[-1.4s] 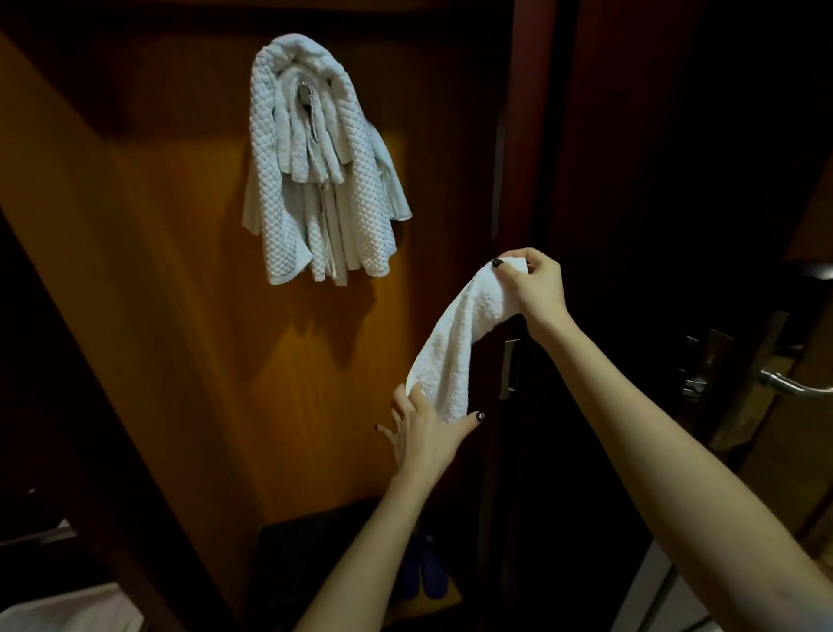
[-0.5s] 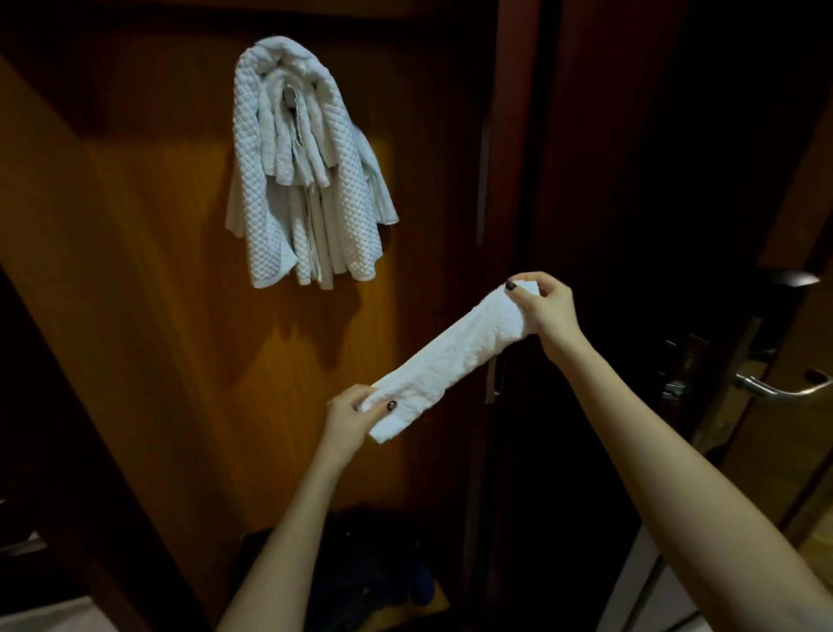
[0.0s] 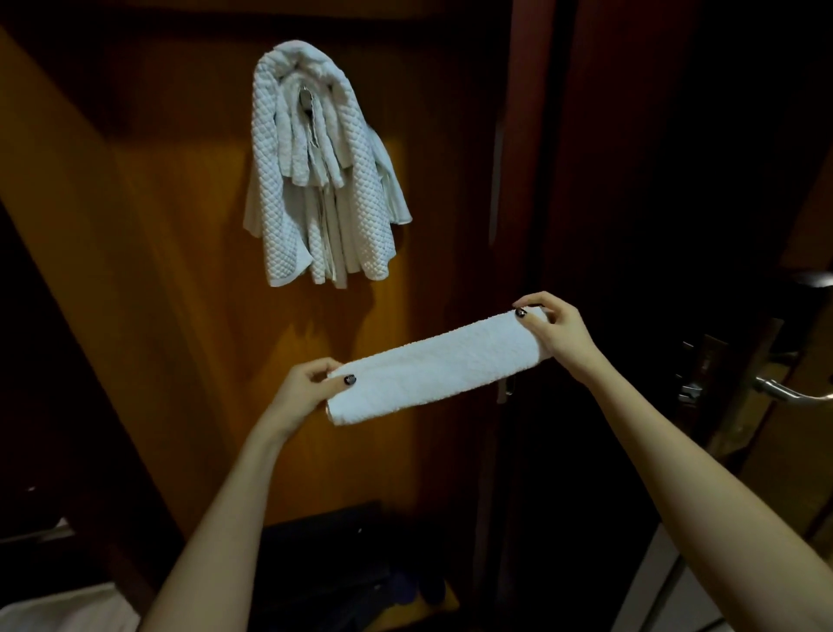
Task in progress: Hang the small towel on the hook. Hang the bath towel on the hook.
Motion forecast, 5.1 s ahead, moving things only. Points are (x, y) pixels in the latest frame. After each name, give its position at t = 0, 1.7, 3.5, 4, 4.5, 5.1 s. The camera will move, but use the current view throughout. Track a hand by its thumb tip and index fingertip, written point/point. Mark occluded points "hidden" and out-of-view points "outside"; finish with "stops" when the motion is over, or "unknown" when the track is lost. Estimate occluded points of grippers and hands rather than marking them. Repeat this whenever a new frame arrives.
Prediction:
small white towel: (437, 367) (289, 17) hidden (274, 19) (220, 80) (220, 80)
left hand: (352, 378)/(351, 379) (198, 30)/(203, 12) unknown
right hand: (519, 311)/(511, 306) (400, 49)/(393, 31) unknown

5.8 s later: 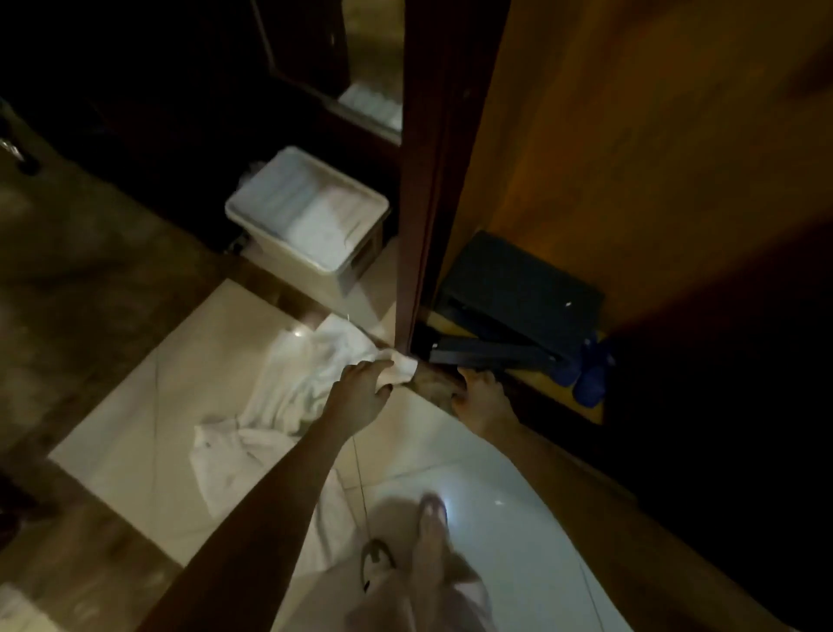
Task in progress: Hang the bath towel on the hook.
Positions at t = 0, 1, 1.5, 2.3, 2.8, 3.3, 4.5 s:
white waffle-textured bath towel: (306, 371) (306, 371) (324, 368) (457, 370) hidden hidden hidden
left hand: (389, 386)/(390, 361) (360, 362)/(357, 346) (347, 339)/(339, 340) outside/(321, 12) unknown
right hand: (454, 392)/(463, 366) (373, 360)/(372, 358) (353, 335)/(352, 335) (656, 95)/(722, 98) unknown

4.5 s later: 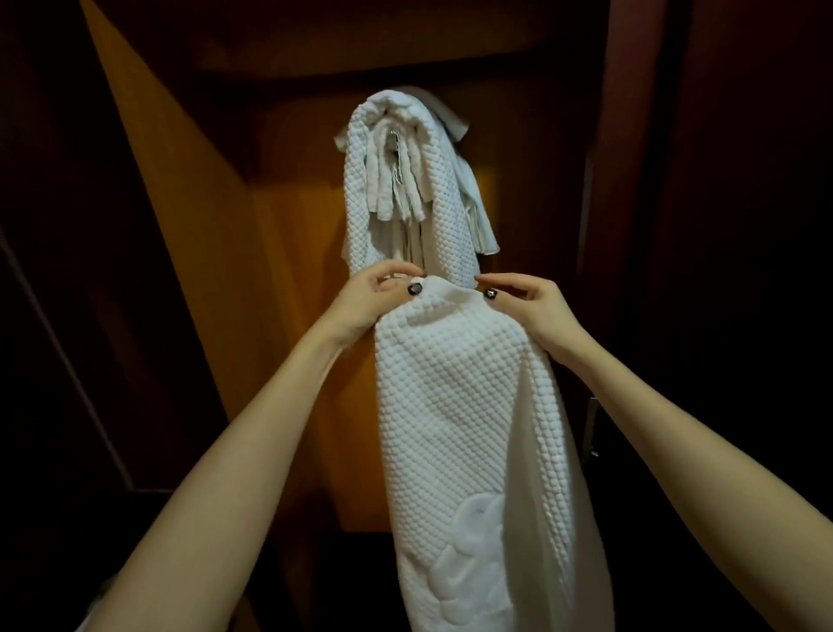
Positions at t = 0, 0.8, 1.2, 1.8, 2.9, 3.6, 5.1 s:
white waffle-textured bath towel: (475, 502) (391, 478) (318, 467) (343, 475) (397, 533) (410, 486) (412, 505)
left hand: (421, 287)/(425, 274) (315, 253)/(309, 254) (333, 238)/(328, 238) (296, 225)/(292, 226) (336, 329)/(336, 325) (406, 339)/(402, 327) (343, 332)/(338, 329)
right hand: (485, 296)/(474, 280) (551, 369)/(551, 383) (373, 390)/(396, 348) (357, 417)/(339, 367) (491, 399)/(468, 403) (437, 329)/(428, 332) (474, 315)/(492, 321)

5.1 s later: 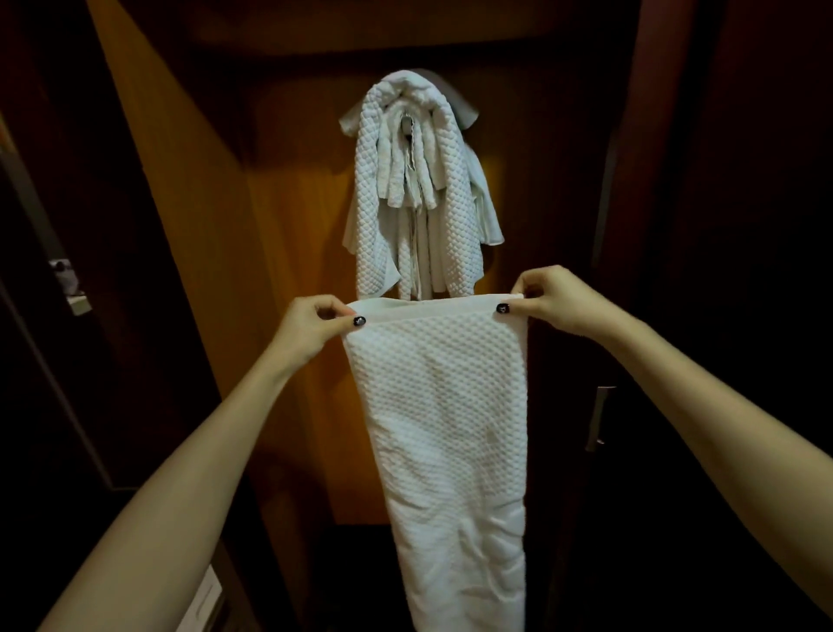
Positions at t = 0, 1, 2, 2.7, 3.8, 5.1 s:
white waffle-textured bath towel: (456, 495) (444, 479) (470, 493) (457, 502) (482, 490) (467, 476)
left hand: (361, 321)/(357, 318) (388, 299)/(387, 296) (440, 328)/(454, 319) (448, 314)/(453, 304) (456, 311)/(469, 292) (487, 335)/(492, 303)
right hand: (498, 304)/(515, 310) (529, 341)/(555, 348) (506, 337)/(501, 336) (451, 318)/(461, 315) (494, 257)/(524, 281) (491, 292)/(509, 228)

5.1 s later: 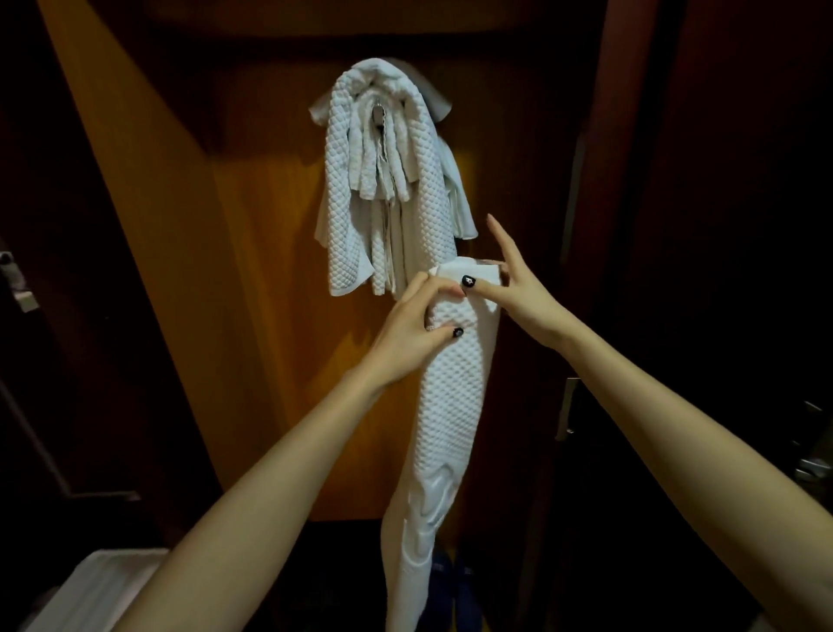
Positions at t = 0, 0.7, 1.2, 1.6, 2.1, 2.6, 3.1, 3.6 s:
white waffle-textured bath towel: (439, 469) (458, 478) (449, 459) (451, 424) (472, 418) (438, 413) (455, 381) (429, 331)
left hand: (459, 328)/(464, 296) (437, 302)/(430, 269) (442, 281)/(434, 250) (458, 288)/(452, 232) (460, 360)/(427, 310) (429, 325)/(427, 312) (433, 334)/(405, 298) (392, 273)/(359, 246)
right hand: (462, 285)/(480, 221) (464, 280)/(474, 203) (468, 315)/(467, 270) (479, 252)/(477, 219) (505, 223)/(488, 192) (460, 349)/(481, 297) (474, 335)/(488, 303) (495, 411)/(506, 427)

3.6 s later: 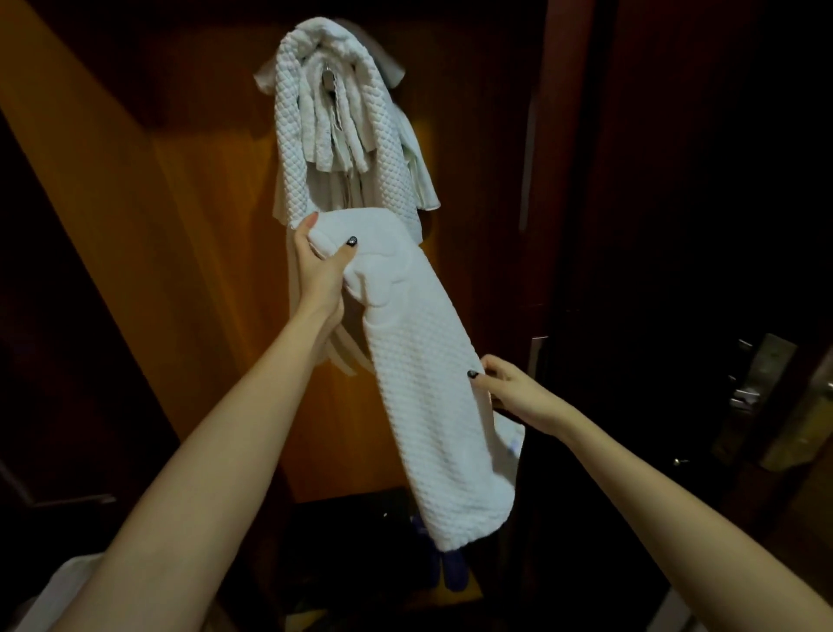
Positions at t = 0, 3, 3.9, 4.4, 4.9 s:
white waffle-textured bath towel: (397, 300) (293, 269) (315, 287) (326, 253) (350, 255)
left hand: (356, 244)/(320, 218) (246, 217)/(223, 167) (245, 238)/(218, 214) (261, 202)/(225, 189) (277, 206)/(237, 194)
right hand: (465, 372)/(477, 387) (403, 384)/(397, 372) (492, 381)/(488, 358) (512, 368)/(522, 337) (502, 399)/(508, 358)

